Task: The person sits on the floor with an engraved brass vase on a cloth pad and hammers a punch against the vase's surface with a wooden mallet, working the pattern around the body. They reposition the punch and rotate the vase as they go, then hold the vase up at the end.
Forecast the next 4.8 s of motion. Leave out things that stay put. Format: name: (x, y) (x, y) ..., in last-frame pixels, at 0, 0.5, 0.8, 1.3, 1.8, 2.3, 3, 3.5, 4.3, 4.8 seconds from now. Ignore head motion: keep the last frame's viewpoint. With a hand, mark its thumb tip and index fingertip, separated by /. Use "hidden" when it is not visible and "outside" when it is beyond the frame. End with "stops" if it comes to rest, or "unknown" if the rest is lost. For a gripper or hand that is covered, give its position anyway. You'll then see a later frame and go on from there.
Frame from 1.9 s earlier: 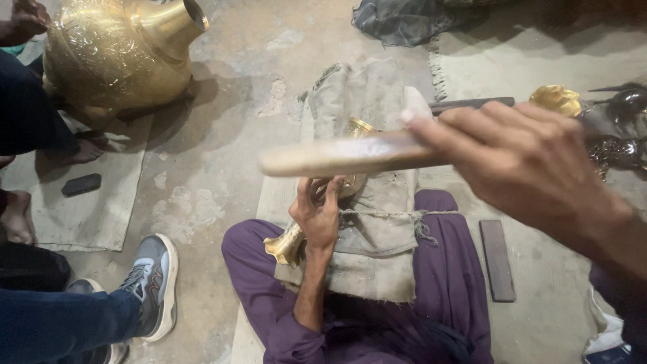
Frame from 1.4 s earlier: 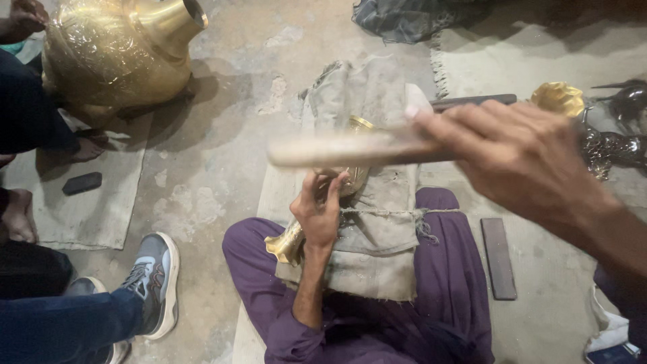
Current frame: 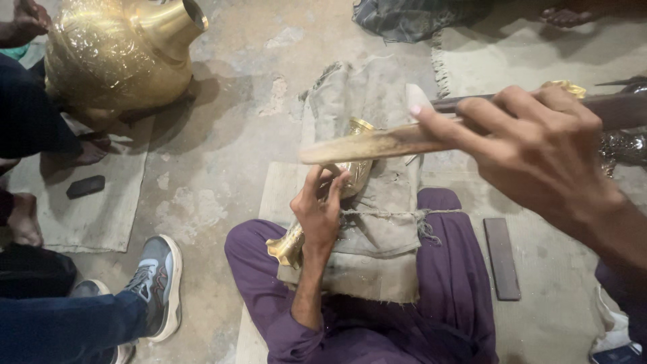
flat wooden mallet stick: (450, 133) (436, 143) (429, 140) (450, 135) (443, 133) (442, 128) (455, 130) stops
right hand: (464, 129)/(431, 111) (462, 133)/(428, 112) (451, 135)/(421, 113) (465, 133)/(438, 110) (458, 134)/(432, 101) (468, 124)/(428, 103) (481, 133)/(444, 102) (473, 125)/(430, 97) (484, 128)/(450, 101) (475, 119)/(433, 102)

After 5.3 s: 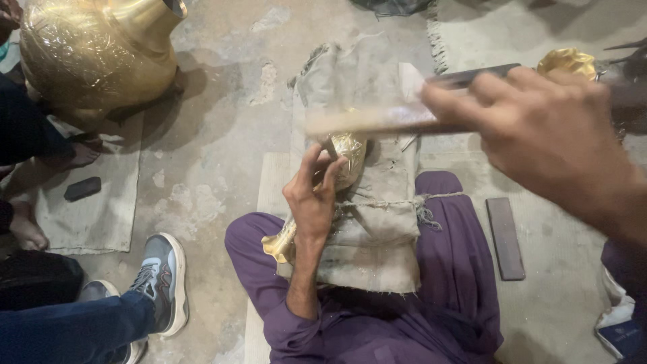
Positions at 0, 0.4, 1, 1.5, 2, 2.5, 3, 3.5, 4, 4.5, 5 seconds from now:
flat wooden mallet stick: (450, 116) (439, 107) (429, 85) (453, 106) (426, 101) (442, 104) (440, 100) (446, 102) (453, 107) (445, 103) (452, 105)
right hand: (465, 107)/(429, 81) (472, 100)/(431, 75) (455, 97)/(420, 73) (493, 99)/(440, 81) (457, 102)/(419, 76) (473, 91)/(431, 72) (474, 92)/(429, 69) (466, 92)/(423, 75) (493, 98)/(436, 85) (466, 94)/(422, 78) (474, 97)/(431, 81)

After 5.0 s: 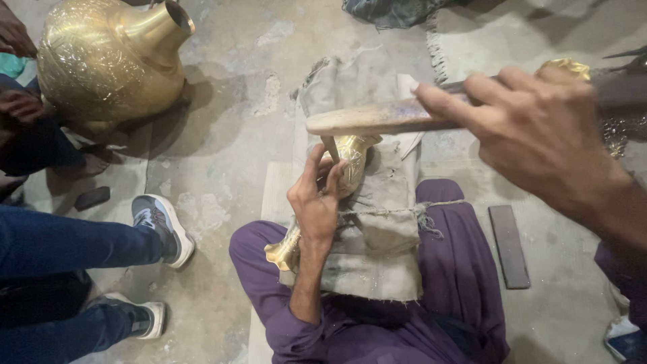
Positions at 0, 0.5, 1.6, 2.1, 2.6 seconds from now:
flat wooden mallet stick: (450, 113) (446, 104) (452, 112) (432, 100) (425, 89)
right hand: (471, 106)/(429, 91) (487, 96)/(436, 75) (474, 105)/(426, 90) (463, 105)/(417, 69) (455, 105)/(417, 72)

